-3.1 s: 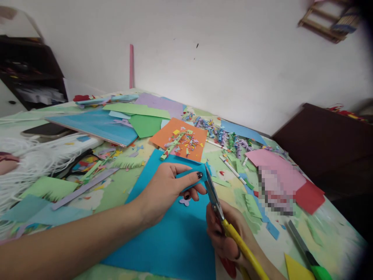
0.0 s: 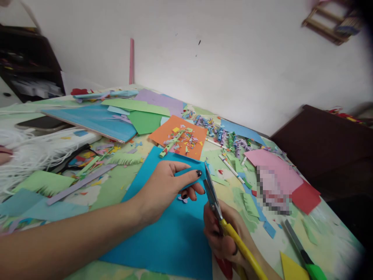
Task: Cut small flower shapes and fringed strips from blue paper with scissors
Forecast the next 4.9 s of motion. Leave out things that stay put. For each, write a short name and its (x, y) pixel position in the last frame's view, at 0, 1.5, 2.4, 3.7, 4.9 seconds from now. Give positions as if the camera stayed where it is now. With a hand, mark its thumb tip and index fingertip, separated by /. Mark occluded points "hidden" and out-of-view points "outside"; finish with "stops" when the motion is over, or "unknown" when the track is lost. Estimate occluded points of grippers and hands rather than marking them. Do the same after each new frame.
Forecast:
right hand: (230, 246)/(216, 227) (208, 234)/(211, 227) (221, 239)/(213, 226) (209, 231)/(211, 225) (207, 232)/(210, 225)

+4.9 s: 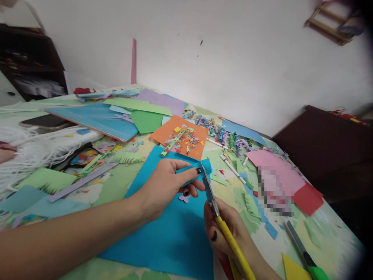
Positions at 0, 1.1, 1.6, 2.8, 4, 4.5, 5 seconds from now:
yellow-handled scissors: (219, 219) (221, 223) (218, 220) (223, 222) (231, 217) (226, 223) (224, 222)
left hand: (205, 170)/(202, 182) (204, 172)/(203, 185) (204, 171)/(202, 186) (205, 171)/(204, 184) (206, 166)/(200, 170) (206, 170)/(199, 176) (204, 171)/(198, 178)
right hand: (210, 230)/(212, 224) (214, 238)/(215, 229) (208, 231)/(212, 226) (213, 241)/(213, 227) (232, 233)/(218, 229) (227, 242)/(221, 233) (222, 238)/(220, 231)

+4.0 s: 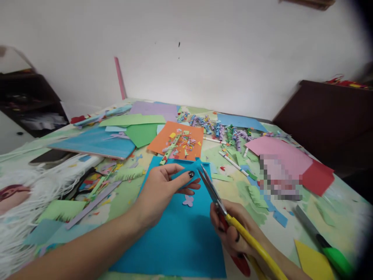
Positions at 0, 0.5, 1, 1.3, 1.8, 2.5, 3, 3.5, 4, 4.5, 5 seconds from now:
yellow-handled scissors: (227, 217) (224, 223) (221, 223) (221, 221) (220, 221) (220, 221) (220, 221) (223, 222) (219, 220) stops
small blue paper strip: (191, 171) (190, 177) (188, 179) stops
left hand: (196, 171)/(194, 176) (197, 176)/(192, 183) (196, 177)/(191, 185) (196, 177)/(191, 185) (195, 174)/(191, 182) stops
right hand: (226, 233)/(219, 229) (223, 243)/(223, 233) (218, 240)/(221, 231) (218, 240)/(222, 233) (215, 238)/(221, 232) (210, 234)/(218, 232) (210, 232)/(218, 230) (215, 240)/(222, 234) (212, 237)/(219, 231) (209, 234)/(218, 231) (212, 233)/(219, 231)

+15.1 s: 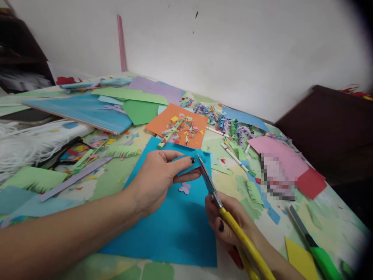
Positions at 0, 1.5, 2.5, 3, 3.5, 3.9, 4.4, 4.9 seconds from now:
right hand: (209, 221)/(217, 219) (215, 227)/(217, 224) (209, 224)/(218, 224) (212, 223)/(220, 221) (210, 228)/(220, 219) (216, 223)/(220, 221) stops

